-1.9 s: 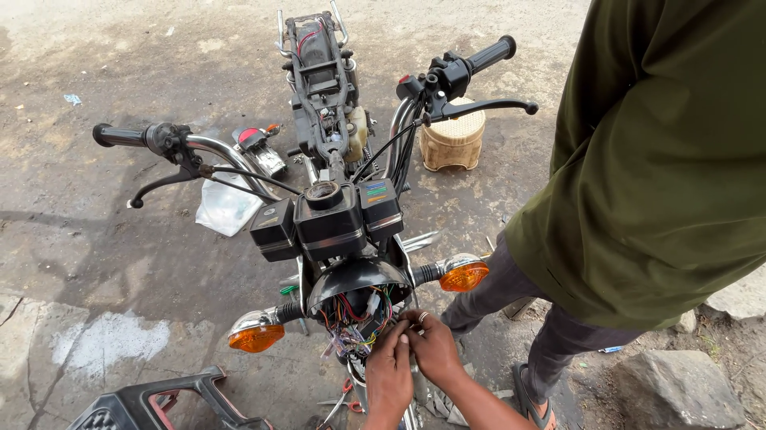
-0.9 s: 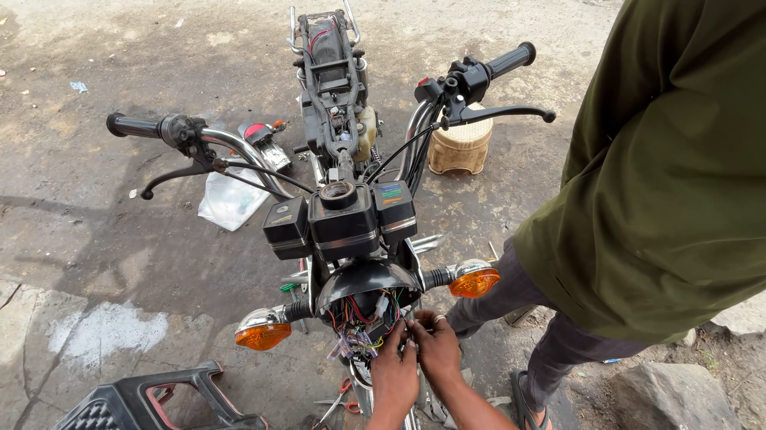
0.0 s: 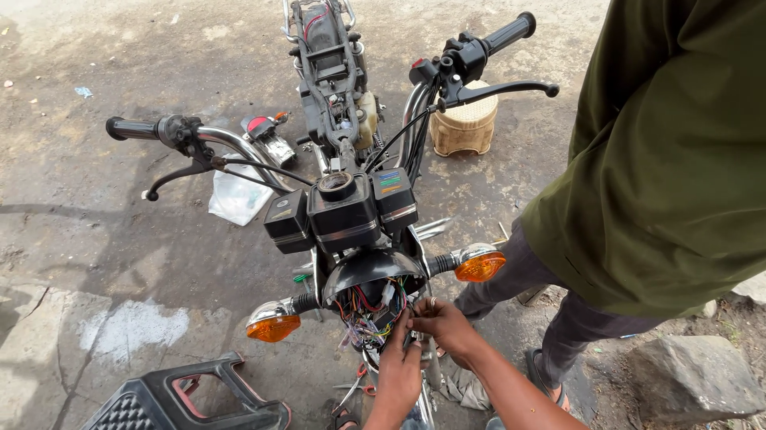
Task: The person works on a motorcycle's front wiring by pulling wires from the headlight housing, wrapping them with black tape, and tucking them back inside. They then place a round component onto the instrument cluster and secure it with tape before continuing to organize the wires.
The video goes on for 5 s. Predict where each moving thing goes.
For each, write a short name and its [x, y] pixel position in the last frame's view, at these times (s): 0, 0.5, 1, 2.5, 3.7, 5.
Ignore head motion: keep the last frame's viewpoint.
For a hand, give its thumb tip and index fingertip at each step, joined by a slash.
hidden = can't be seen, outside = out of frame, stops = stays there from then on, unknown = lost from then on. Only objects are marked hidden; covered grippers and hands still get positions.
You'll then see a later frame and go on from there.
roll of black tape: [335, 184] [335, 184] [335, 184] [316, 303] [310, 192] [256, 173]
bundle of multicolored wires: [376, 317] [381, 326] [357, 313] stops
left hand: [413, 346]/[405, 310] outside/[363, 416] [319, 350]/[307, 315] [307, 341]/[312, 318] [314, 242]/[303, 217] [255, 160]/[251, 158]
right hand: [409, 320]/[415, 316] [413, 321]/[413, 321] [419, 316]/[420, 309] [345, 309]/[345, 299] [382, 284]/[384, 277] [373, 399]/[368, 388]

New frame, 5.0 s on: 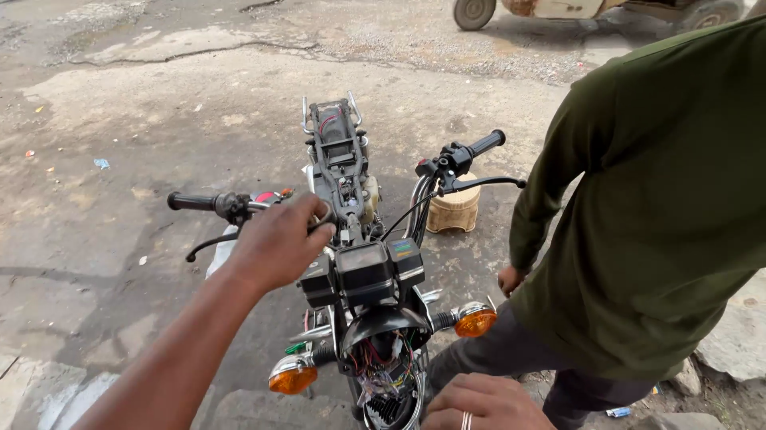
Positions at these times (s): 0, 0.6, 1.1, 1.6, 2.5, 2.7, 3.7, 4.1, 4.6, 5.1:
roll of black tape: [321, 219] [367, 230] stops
strip of black tape: hidden [500, 415] [466, 401] [472, 404] [468, 425] [469, 424] [461, 382] [461, 379] [457, 379] [477, 403]
left hand: [328, 208]/[322, 206] [370, 239]/[365, 232] [460, 409]/[465, 398] [461, 417]/[455, 415] outside/[461, 428] outside/[461, 428] [439, 390]/[403, 362] [428, 375]/[411, 358] [425, 366]/[425, 358] [423, 365]/[423, 365]
right hand: [436, 429]/[431, 418] [503, 429]/[500, 427] outside/[461, 392] [490, 415]/[496, 367] [482, 419]/[480, 414] [484, 419]/[483, 418] [476, 389]/[474, 382] [481, 382]/[480, 375] [474, 378]/[473, 374] [490, 407]/[490, 407]

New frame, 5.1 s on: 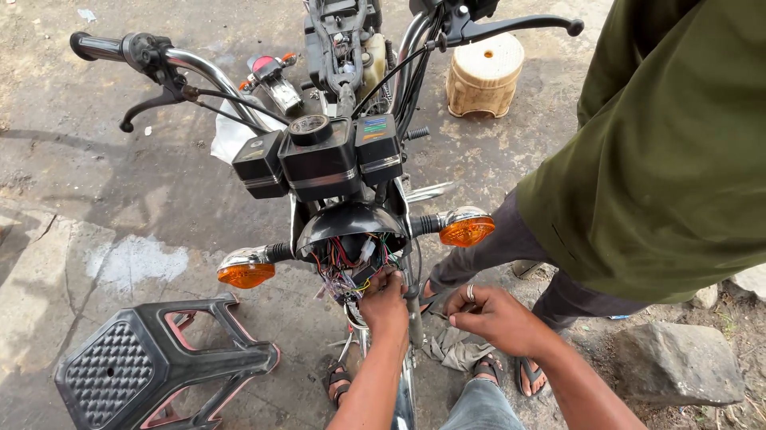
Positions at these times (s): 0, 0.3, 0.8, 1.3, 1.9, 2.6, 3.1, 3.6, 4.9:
strip of black tape: [440, 315] [447, 317] [447, 318] [445, 315] [421, 317] [398, 280] [398, 274] hidden hidden
left hand: [398, 274]/[397, 273] [394, 269]/[395, 262] [394, 272]/[396, 271] [390, 274]/[398, 268] [398, 273]/[397, 268] [392, 287]/[396, 275] [394, 284]/[398, 275] [394, 287]/[398, 273] [413, 306]/[401, 273]
right hand: [453, 321]/[453, 320] [459, 322]/[460, 322] [459, 323]/[460, 322] [459, 323]/[458, 322] [432, 324]/[433, 323] [403, 283]/[401, 282] [403, 275]/[401, 279] [400, 274]/[408, 268] [410, 272]/[411, 273]

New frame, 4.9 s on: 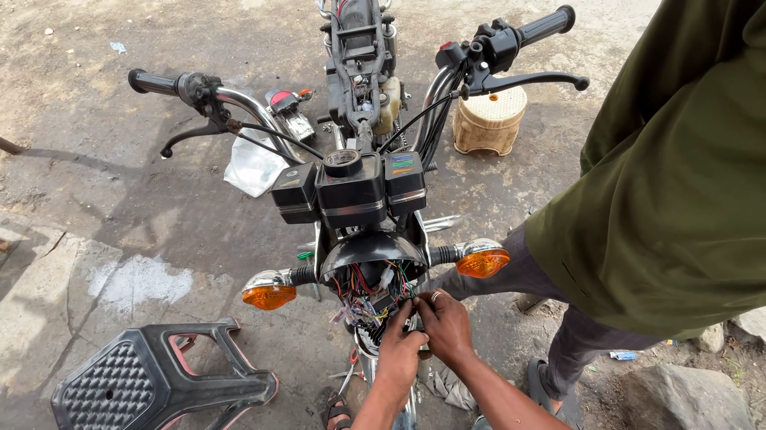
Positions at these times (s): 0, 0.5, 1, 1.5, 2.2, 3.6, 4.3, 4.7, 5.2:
left hand: [421, 336]/[410, 302] [416, 305]/[420, 296] [411, 304]/[415, 299] [410, 310]/[414, 302] [409, 309]/[414, 302] [408, 308]/[411, 302] [411, 302]/[411, 304] [413, 314]/[413, 302] [417, 306]/[419, 299]
right hand: [419, 301]/[419, 302] [429, 321]/[419, 301] [425, 314]/[420, 297] [422, 315]/[430, 315] [419, 309]/[424, 308] [418, 309]/[418, 304] [419, 308]/[419, 307] [421, 305]/[423, 305] [437, 310]/[435, 294]

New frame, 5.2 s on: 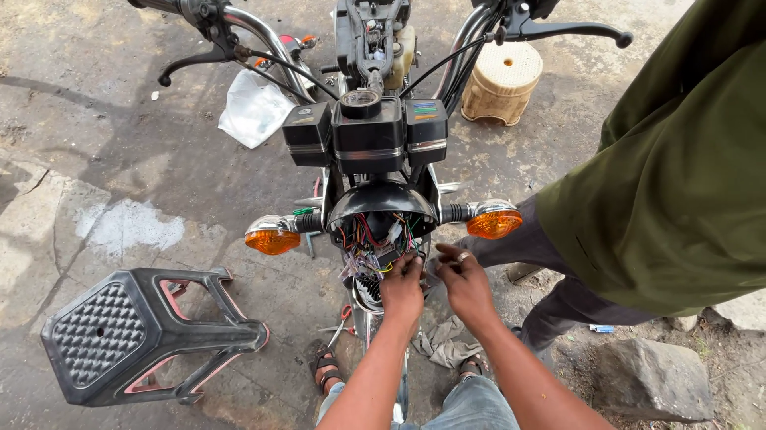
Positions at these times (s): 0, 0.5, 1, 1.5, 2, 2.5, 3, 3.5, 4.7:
right hand: [440, 265]/[439, 250] [427, 262]/[433, 262] [426, 262]/[428, 256] [434, 271]/[433, 246] [421, 263]/[424, 259] [423, 266]/[421, 261] [426, 261]/[426, 259] [429, 260]/[433, 253] [429, 261]/[427, 258]

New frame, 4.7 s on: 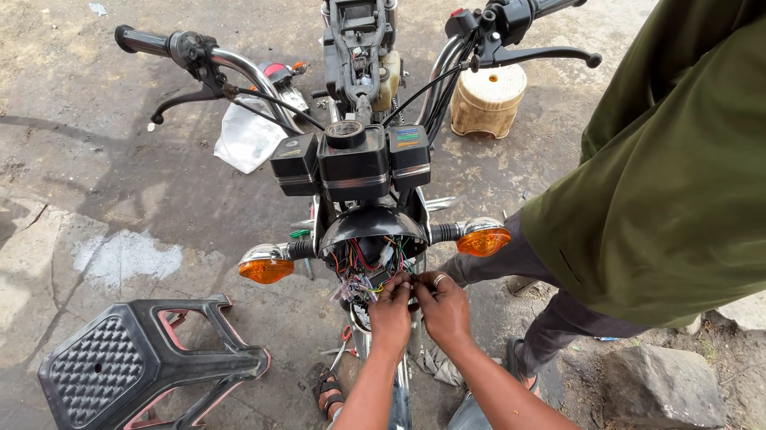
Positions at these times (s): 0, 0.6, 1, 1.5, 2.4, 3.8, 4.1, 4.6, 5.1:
right hand: [418, 284]/[417, 281] [413, 301]/[409, 284] [421, 290]/[419, 280] [409, 289]/[411, 285] [414, 283]/[416, 281] [416, 282]/[420, 280] [413, 285]/[416, 281] [410, 309]/[407, 282] [411, 287]/[412, 278]

